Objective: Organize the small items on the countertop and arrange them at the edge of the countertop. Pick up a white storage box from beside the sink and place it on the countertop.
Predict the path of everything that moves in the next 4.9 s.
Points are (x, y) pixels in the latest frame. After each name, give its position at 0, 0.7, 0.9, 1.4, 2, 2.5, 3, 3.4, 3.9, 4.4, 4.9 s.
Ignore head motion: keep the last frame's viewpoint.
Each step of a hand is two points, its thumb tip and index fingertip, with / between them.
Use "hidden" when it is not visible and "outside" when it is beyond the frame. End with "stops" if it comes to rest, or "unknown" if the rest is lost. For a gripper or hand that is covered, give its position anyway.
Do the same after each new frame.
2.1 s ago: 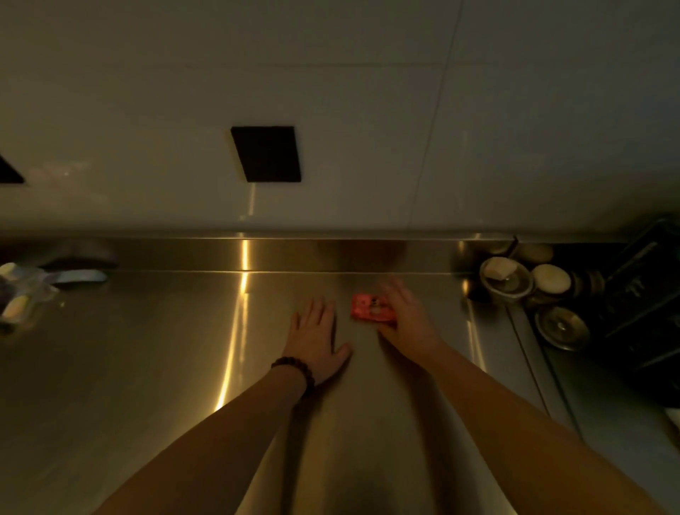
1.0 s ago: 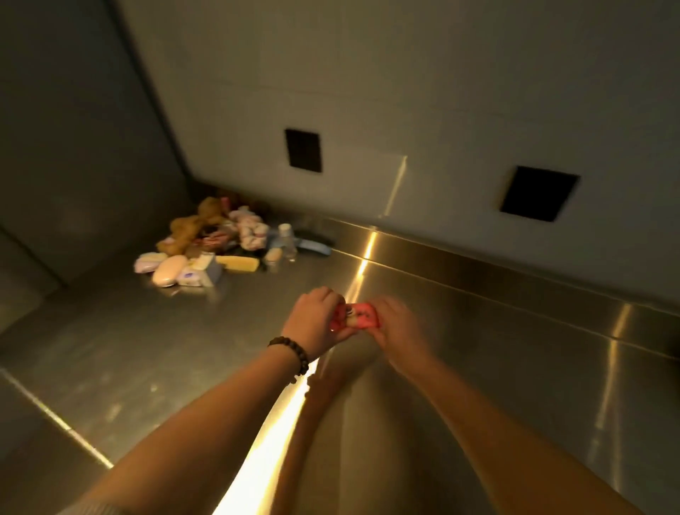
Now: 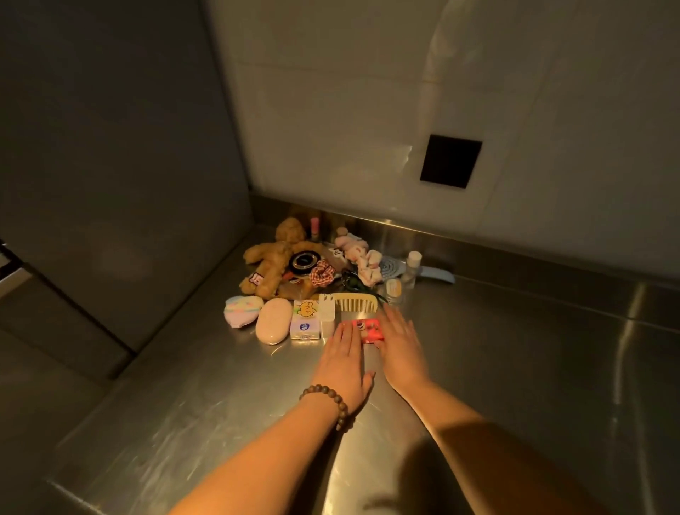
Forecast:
red wipes packet: (365, 330) (363, 315) stops
left hand: (374, 362)/(356, 316) (372, 355)/(353, 309) (394, 386)/(363, 338) outside unknown
right hand: (380, 335)/(376, 302) (394, 339)/(390, 307) (423, 384)/(428, 351) outside unknown

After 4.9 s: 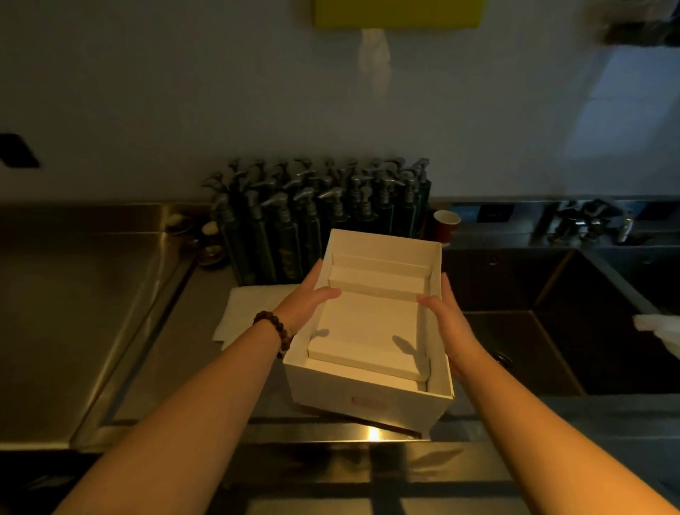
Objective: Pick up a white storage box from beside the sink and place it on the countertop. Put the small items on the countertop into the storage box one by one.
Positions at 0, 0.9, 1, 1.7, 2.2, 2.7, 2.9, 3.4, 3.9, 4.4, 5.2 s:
white storage box: (372, 329) outside outside outside outside outside outside outside outside outside outside
left hand: (339, 288)/(324, 260) outside outside outside outside outside outside outside outside outside outside
right hand: (416, 298)/(426, 266) outside outside outside outside outside outside outside outside outside outside

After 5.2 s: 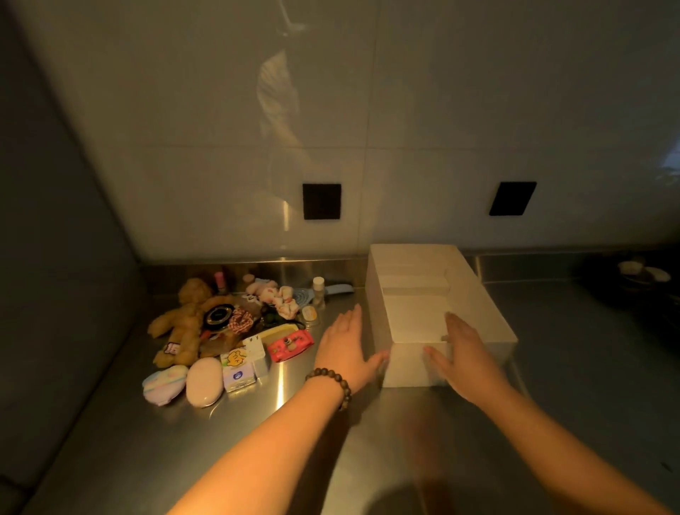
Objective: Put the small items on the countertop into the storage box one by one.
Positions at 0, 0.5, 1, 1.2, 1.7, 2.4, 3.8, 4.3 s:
purple and yellow tissue pack: (237, 370) (237, 370) (244, 363) (246, 367) (300, 300) (346, 297) (396, 310) (386, 322)
small white charger block: (256, 357) (256, 357) (256, 354) (260, 355) (346, 283) (396, 298) (390, 294) (390, 294)
left hand: (387, 348)/(356, 299) (254, 372)/(227, 326) (252, 384)/(243, 341) (253, 383)/(245, 345) (312, 318)/(301, 270) (358, 307)/(338, 269) (417, 331)/(386, 272) (415, 330)/(387, 273)
right hand: (424, 344)/(445, 312) (271, 369)/(281, 321) (248, 368)/(244, 331) (253, 369)/(247, 334) (337, 299)/(349, 261) (393, 309)/(399, 287) (396, 308)/(403, 308) (389, 323)/(400, 321)

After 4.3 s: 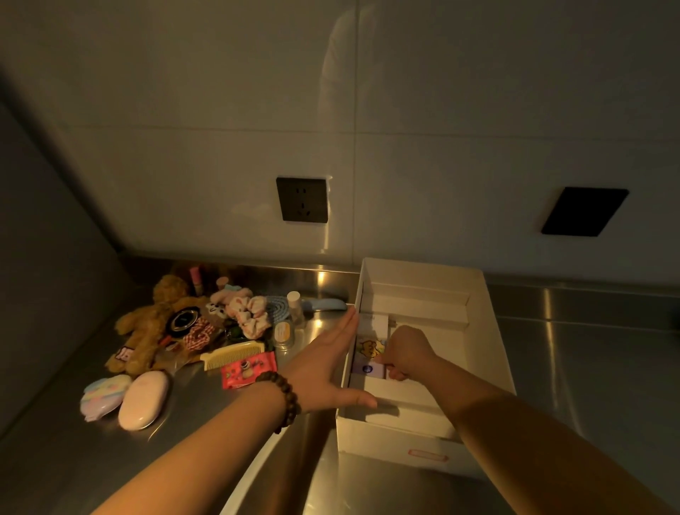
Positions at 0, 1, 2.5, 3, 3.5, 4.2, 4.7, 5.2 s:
pink oval case: (143, 399) (143, 399) (213, 313) (407, 332) (410, 343) (412, 335) (415, 335) (418, 335)
pastel cartoon case: (105, 396) (105, 396) (164, 333) (322, 318) (336, 312) (344, 309) (383, 306) (401, 361)
left hand: (376, 401)/(359, 309) (245, 392)/(227, 340) (183, 363)/(152, 305) (338, 343)/(309, 288) (347, 335)/(323, 284) (355, 336)/(337, 280) (392, 339)/(373, 270) (384, 390)/(364, 302)
right hand: (372, 362)/(388, 361) (262, 352)/(255, 330) (221, 309)/(231, 291) (405, 324)/(419, 321) (412, 331)/(428, 333) (421, 343)/(418, 331) (386, 303)/(387, 297) (404, 362)/(415, 354)

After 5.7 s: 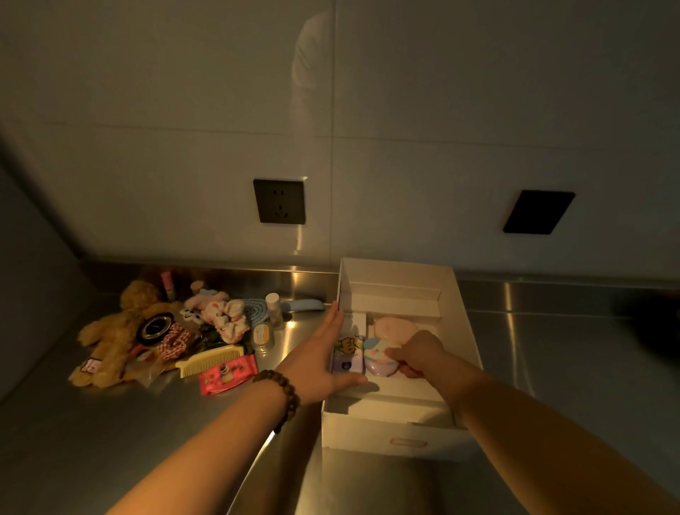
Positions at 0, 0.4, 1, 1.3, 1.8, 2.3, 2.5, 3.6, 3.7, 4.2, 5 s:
red wipes packet: (228, 375) (228, 375) (228, 375) (220, 378) (222, 384) (207, 337) (255, 308) (416, 363) (413, 365) (431, 360) (431, 360)
yellow item in clear wrapper: (148, 371) (148, 371) (148, 371) (148, 371) (144, 354) (133, 345) (159, 329) (329, 271) (334, 268) (383, 268) (377, 334)
left hand: (368, 379)/(345, 303) (345, 354)/(320, 312) (192, 416)/(167, 363) (166, 394)/(140, 341) (154, 364)/(159, 357) (118, 342)/(123, 337) (134, 317)/(137, 313) (312, 261)/(313, 258) (316, 257)/(317, 256) (351, 248)/(354, 248) (367, 351)/(345, 285)
right hand: (384, 350)/(401, 352) (370, 320)/(368, 311) (215, 384)/(213, 363) (216, 379)/(215, 352) (206, 386)/(218, 359) (190, 348)/(197, 317) (240, 326)/(243, 293) (408, 354)/(410, 340) (404, 361)/(407, 353) (406, 292)/(410, 260) (378, 322)/(403, 287)

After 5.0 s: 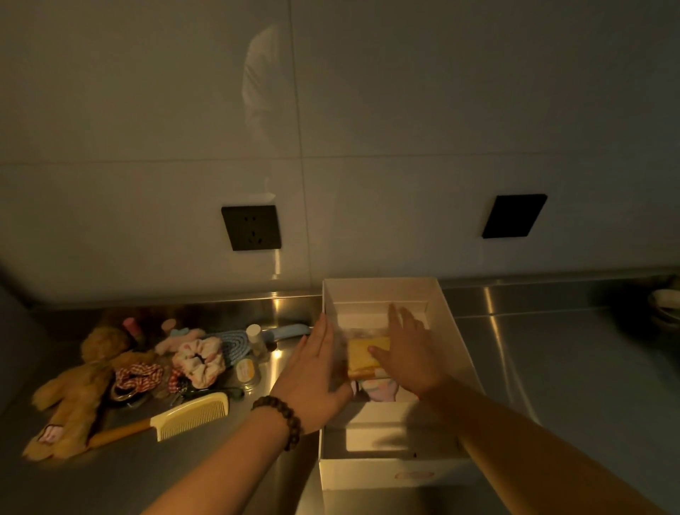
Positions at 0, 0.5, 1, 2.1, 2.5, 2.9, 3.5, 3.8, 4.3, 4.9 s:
brown teddy bear: (81, 392) (81, 392) (81, 392) (95, 372) (52, 375) (103, 342) (306, 305) (308, 292) (315, 294) (323, 294)
red checked scrunchie: (138, 379) (138, 379) (138, 379) (137, 379) (100, 377) (201, 343) (401, 320) (394, 333) (405, 348) (423, 335)
left hand: (360, 381)/(330, 313) (355, 378)/(337, 317) (277, 382)/(255, 349) (110, 392)/(83, 370) (61, 397)/(37, 380) (117, 367)/(84, 338) (321, 326)/(294, 296) (321, 311)/(297, 278) (324, 312)/(302, 283) (330, 313)/(310, 283)
right hand: (368, 344)/(390, 303) (349, 367)/(347, 332) (290, 360)/(283, 332) (143, 380)/(140, 359) (97, 388)/(92, 358) (193, 359)/(192, 331) (410, 331)/(407, 324) (408, 337)/(403, 330) (410, 350)/(409, 339) (405, 360)/(420, 325)

